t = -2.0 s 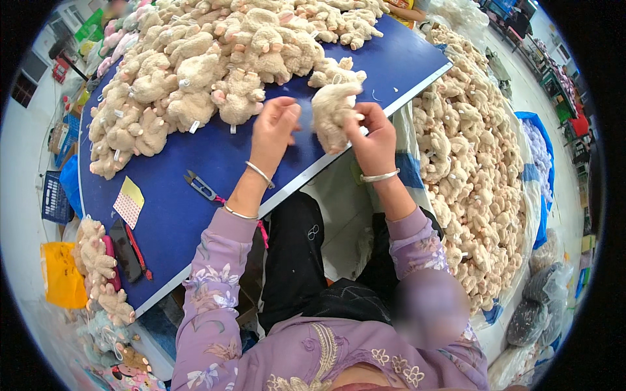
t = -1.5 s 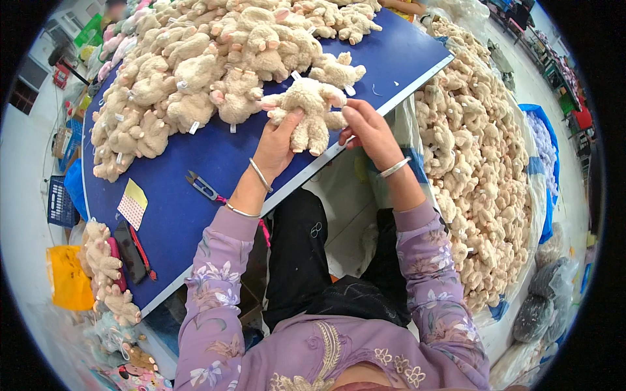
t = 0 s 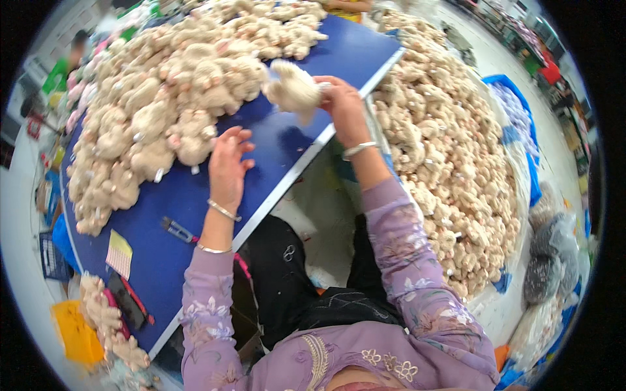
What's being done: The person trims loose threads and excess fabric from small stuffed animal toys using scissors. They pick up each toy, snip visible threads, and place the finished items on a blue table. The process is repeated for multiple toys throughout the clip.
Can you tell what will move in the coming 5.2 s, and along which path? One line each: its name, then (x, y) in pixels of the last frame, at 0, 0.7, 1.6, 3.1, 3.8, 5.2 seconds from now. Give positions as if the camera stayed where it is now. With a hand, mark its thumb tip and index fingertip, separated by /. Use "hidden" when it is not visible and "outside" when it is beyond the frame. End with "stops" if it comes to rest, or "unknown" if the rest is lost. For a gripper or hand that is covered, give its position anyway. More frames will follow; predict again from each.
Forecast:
cream plush bunny: (293, 90) (260, 145) (277, 122) hidden hidden hidden
cream plush bunny: (194, 137) (194, 137) (194, 137) (245, 140) (268, 157) (286, 153)
left hand: (230, 139)/(241, 130) (257, 148)/(261, 137) (257, 147)/(251, 134) (230, 144)/(224, 128) (245, 152)/(240, 126) (268, 158)/(269, 148)
right hand: (324, 89)/(312, 90) (297, 113)/(290, 129) (312, 119)/(300, 123) (284, 148)/(291, 143) (282, 145)/(284, 141) (296, 137)/(286, 132)

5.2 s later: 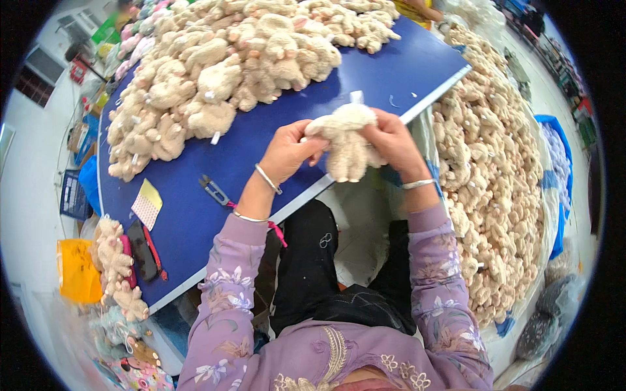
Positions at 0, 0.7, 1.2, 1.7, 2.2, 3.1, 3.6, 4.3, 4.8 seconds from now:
cream plush bunny: (209, 117) (270, 115) (306, 132) (302, 120) (301, 121) (308, 125) (546, 94) hidden hidden
left hand: (326, 140)/(329, 131) (257, 117)/(252, 104) (279, 115)/(309, 123) (293, 117)/(298, 110) (290, 116)/(300, 118) (299, 118)/(303, 115) (293, 116)/(298, 113) (273, 116)/(275, 112) (273, 110)/(279, 112)
right hand: (359, 126)/(348, 119) (336, 135)/(331, 132) (333, 133)/(332, 127) (324, 139)/(328, 134) (334, 131)/(337, 122) (326, 133)/(330, 127) (452, 94)/(428, 81) (434, 215)/(437, 216) (409, 373)/(422, 349)

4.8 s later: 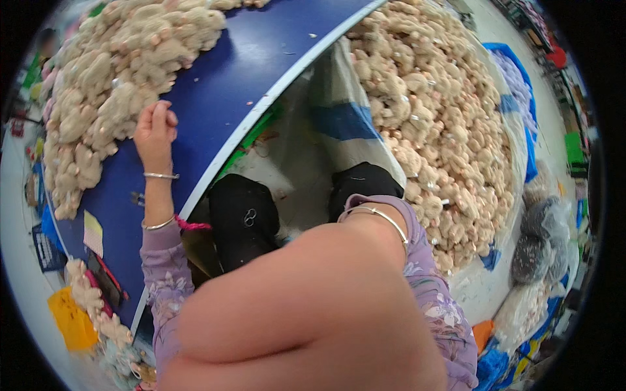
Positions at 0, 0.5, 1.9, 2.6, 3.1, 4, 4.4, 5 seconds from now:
cream plush bunny: (127, 104) (133, 94) (200, 84) (211, 99) (230, 75) (189, 82) (185, 84) (178, 87)
left hand: (160, 103)/(168, 102) (138, 90)/(114, 89) (193, 98)/(200, 78) (176, 94)/(202, 85) (185, 90)/(187, 83) (176, 91)/(198, 73) (173, 94)/(192, 73) (165, 96)/(183, 73)
right hand: outside/(274, 390) outside (215, 110)/(215, 85) (216, 85)/(216, 83) (242, 62)/(244, 65) outside (530, 286)/(111, 98) (307, 9)/(175, 34)

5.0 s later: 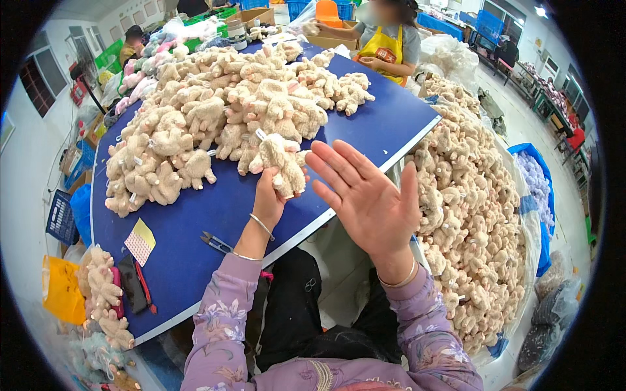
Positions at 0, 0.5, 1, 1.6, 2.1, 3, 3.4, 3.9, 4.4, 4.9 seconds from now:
cream plush bunny: (281, 161) (287, 160) (332, 166) hidden hidden hidden hidden hidden hidden hidden
cream plush bunny: (250, 150) (250, 150) (250, 150) (285, 162) (297, 179) (312, 187) (324, 181) (340, 183) (516, 116) hidden
left hand: (275, 166)/(291, 152) (279, 165)/(295, 157) (307, 175)/(310, 179) (274, 165)/(280, 159) (296, 173)/(298, 162) (290, 166)/(307, 165) (288, 168)/(307, 190) (324, 207)/(322, 221) (286, 164)/(283, 155) (286, 170)/(293, 166)
right hand: (415, 158)/(339, 140) (329, 181)/(324, 172) (354, 156)/(348, 160) (325, 172)/(323, 167) (319, 177)/(316, 181) (319, 175)/(314, 175) (338, 161)/(327, 163) (348, 158)/(342, 160) (414, 130)/(391, 128) (310, 179)/(315, 170)

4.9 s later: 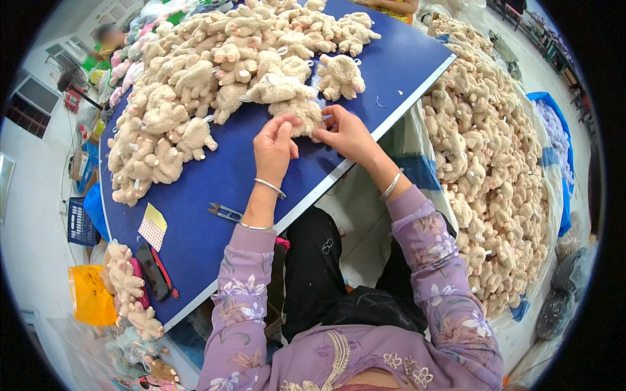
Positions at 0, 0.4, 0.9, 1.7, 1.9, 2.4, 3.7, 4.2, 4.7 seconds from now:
cream plush bunny: (299, 115) (318, 120) (290, 111) (288, 119) (289, 114) (289, 111) (336, 110) (346, 97) (528, 81)
left hand: (289, 123)/(296, 118) (324, 142)/(297, 101) (280, 115)/(284, 104) (278, 112)/(283, 103) (278, 115)/(279, 105) (286, 117)/(284, 103) (317, 137)/(323, 147) (317, 140)/(322, 152) (336, 162)/(347, 152)
right hand: (317, 130)/(322, 119) (338, 118)/(335, 111) (335, 114)/(328, 122) (322, 142)/(325, 137) (333, 118)/(337, 114) (319, 130)/(328, 114) (348, 114)/(339, 108) (363, 106)/(353, 101) (356, 90)/(371, 70)

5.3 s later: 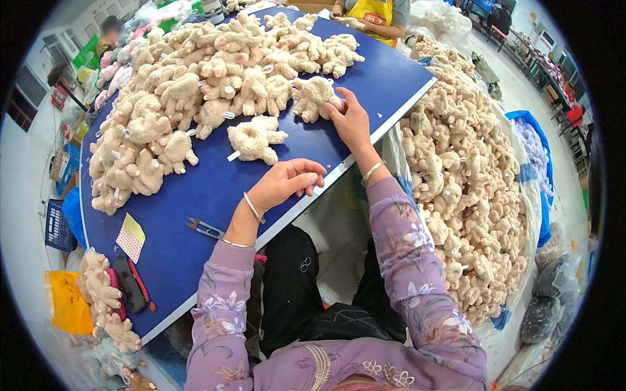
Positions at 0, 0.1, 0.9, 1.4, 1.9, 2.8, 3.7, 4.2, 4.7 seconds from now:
cream plush bunny: (315, 99) (319, 98) (269, 134) (271, 148) (257, 142) (177, 189) (253, 141) (254, 148) (253, 151)
left hand: (314, 177)/(323, 176) (315, 175)/(324, 173) (267, 134)/(270, 123) (263, 137)/(273, 130) (258, 132)/(262, 124) (282, 129)/(278, 126) (252, 130)/(258, 122) (265, 133)/(269, 126) (267, 133)/(274, 132)
right hand: (330, 103)/(338, 96) (335, 101)/(336, 96) (307, 129)/(312, 129) (308, 143)/(313, 137) (287, 151)/(295, 142) (287, 151)/(292, 143) (302, 153)/(302, 155) (286, 168)/(294, 153) (299, 164)/(303, 156)

